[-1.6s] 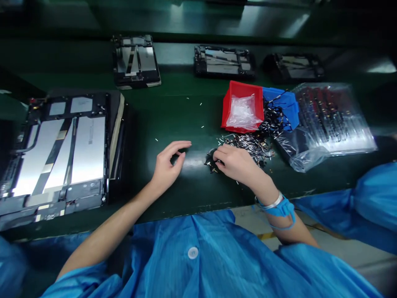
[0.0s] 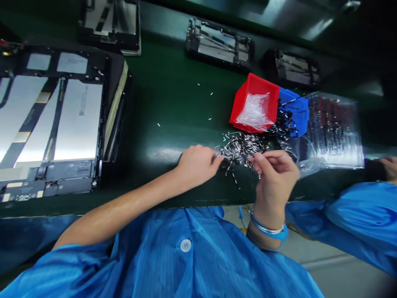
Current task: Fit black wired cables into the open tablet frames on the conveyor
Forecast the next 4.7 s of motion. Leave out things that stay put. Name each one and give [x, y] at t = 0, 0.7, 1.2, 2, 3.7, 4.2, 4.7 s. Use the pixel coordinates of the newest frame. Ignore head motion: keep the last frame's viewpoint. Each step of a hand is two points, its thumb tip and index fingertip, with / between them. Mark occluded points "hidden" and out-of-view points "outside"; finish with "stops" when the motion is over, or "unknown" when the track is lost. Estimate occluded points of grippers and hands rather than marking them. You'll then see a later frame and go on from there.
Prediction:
open black tablet frame: [220, 44] [220, 44] [220, 44] [220, 44] hidden [241, 48] [247, 45]
open black tablet frame: [294, 68] [294, 68] [294, 68] [294, 68] [294, 68] [294, 68] [383, 13]
thin black cable: [224, 157] [207, 151] [200, 151] [205, 145] [273, 140] [279, 148] [276, 143]
left hand: [224, 158]/[217, 168] [205, 158]/[215, 159] [201, 157]/[209, 140] [208, 153]/[207, 129] unknown
right hand: [253, 151]/[261, 155] [213, 153]/[207, 155] [204, 155]/[199, 158] [243, 128]/[238, 117] [278, 145]/[270, 143] [284, 149]/[277, 146] [279, 144]/[275, 142]

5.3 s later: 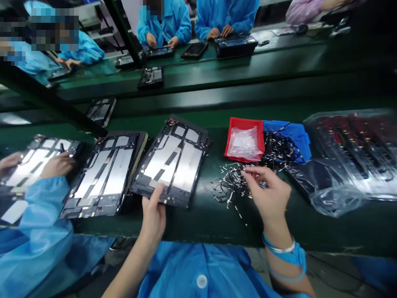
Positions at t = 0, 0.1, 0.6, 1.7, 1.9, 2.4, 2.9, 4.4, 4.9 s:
open black tablet frame: [172, 161] [174, 169] [188, 193] [188, 193] [188, 193] [188, 193] [188, 193] hidden [162, 121]
thin black cable: [241, 173] [239, 172] [183, 198] [163, 192] [163, 191] [163, 190] [164, 184] hidden [156, 119]
left hand: [163, 182]/[156, 175] [168, 199]/[160, 186] [160, 266]/[165, 270] [154, 214]/[156, 199] [156, 214]/[158, 200] [161, 215]/[164, 196] [162, 216]/[169, 197] [153, 195]/[150, 176] [163, 193]/[165, 177]
right hand: [244, 171]/[242, 170] [243, 170]/[243, 170] [186, 189]/[190, 187] [163, 182]/[166, 182] [163, 181]/[166, 181] [164, 181]/[168, 181] [168, 178]/[169, 175] unknown

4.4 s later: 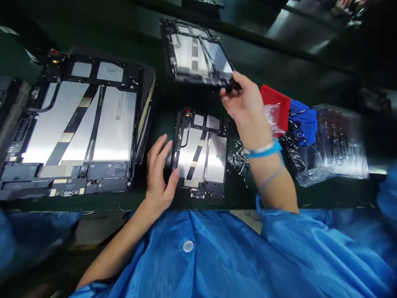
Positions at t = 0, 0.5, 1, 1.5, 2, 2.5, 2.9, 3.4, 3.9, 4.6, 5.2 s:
open black tablet frame: [200, 156] [200, 156] [197, 166] [194, 176] stops
thin black cable: hidden hidden [234, 167] [243, 172] [260, 166] [263, 174] [250, 162] [241, 158] [224, 151] [217, 151] [173, 167]
left hand: [180, 168]/[176, 141] [181, 164]/[186, 145] unknown

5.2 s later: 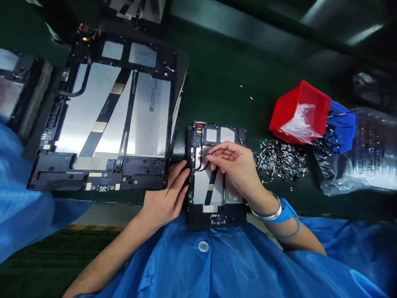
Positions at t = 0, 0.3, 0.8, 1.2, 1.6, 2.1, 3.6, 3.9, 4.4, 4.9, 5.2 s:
open black tablet frame: [217, 174] [217, 174] [217, 174] [217, 174] [217, 174] [217, 174] [224, 177] [256, 148] [234, 31] [249, 26] [249, 26]
thin black cable: [203, 166] [198, 169] [199, 168] [199, 165] [199, 164] [198, 163] [207, 168] [232, 136] [218, 18] [219, 13] [219, 13]
left hand: [184, 187]/[192, 169] [183, 192]/[189, 176] [189, 190]/[192, 175] [195, 194]/[198, 172] [195, 194]/[197, 172] [197, 196]/[198, 172] [202, 195]/[196, 167] [225, 173]/[218, 136] [228, 135]/[216, 97] [235, 155]/[242, 135] [228, 108]/[225, 87]
right hand: [205, 155]/[210, 154] [199, 160]/[203, 157] [205, 157]/[204, 158] [202, 156]/[203, 156] [202, 154]/[202, 155] [211, 171]/[201, 166] [243, 193]/[240, 181] [265, 172]/[261, 149] [251, 61]/[250, 59] [255, 172]/[251, 171] [284, 167]/[283, 169]

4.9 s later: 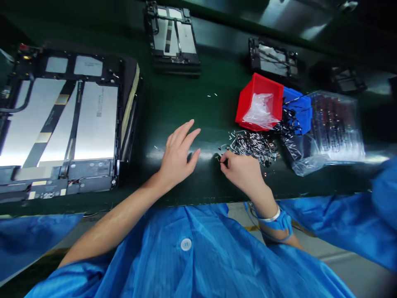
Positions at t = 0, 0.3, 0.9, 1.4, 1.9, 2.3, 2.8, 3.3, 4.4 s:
thin black cable: hidden hidden [243, 163] [235, 162] [229, 160] [219, 155] [222, 154] [221, 150] [215, 146]
left hand: [198, 149]/[201, 130] [195, 107]/[188, 88] [190, 95]/[182, 87] [204, 133]/[209, 131] [226, 161]/[230, 158] [222, 156]/[221, 152] [219, 155]/[222, 150] [227, 155]/[222, 153] [213, 152]/[224, 137]
right hand: [226, 164]/[223, 163] [244, 154]/[246, 156] [250, 165]/[246, 165] [239, 168]/[238, 170] [238, 162]/[234, 167] [222, 162]/[218, 167] [223, 157]/[223, 163] [223, 155]/[221, 148] [219, 147]/[213, 153]

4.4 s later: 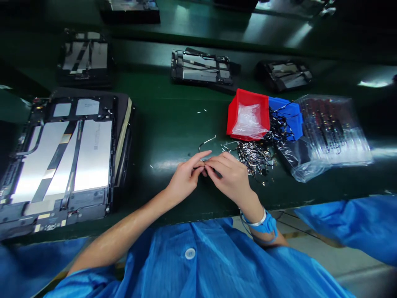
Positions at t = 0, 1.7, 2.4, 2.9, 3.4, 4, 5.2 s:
open black tablet frame: [202, 68] [202, 68] [198, 66] [177, 114] [177, 179] [182, 179] [182, 179]
thin black cable: [204, 162] [241, 175] [244, 178] [238, 172] [239, 177] [168, 196] [161, 177]
right hand: [207, 164]/[203, 169] [243, 174]/[242, 175] [243, 173]/[237, 177] [244, 174]/[240, 173] [241, 172]/[241, 171] [169, 185]/[174, 179] [161, 170]/[162, 170]

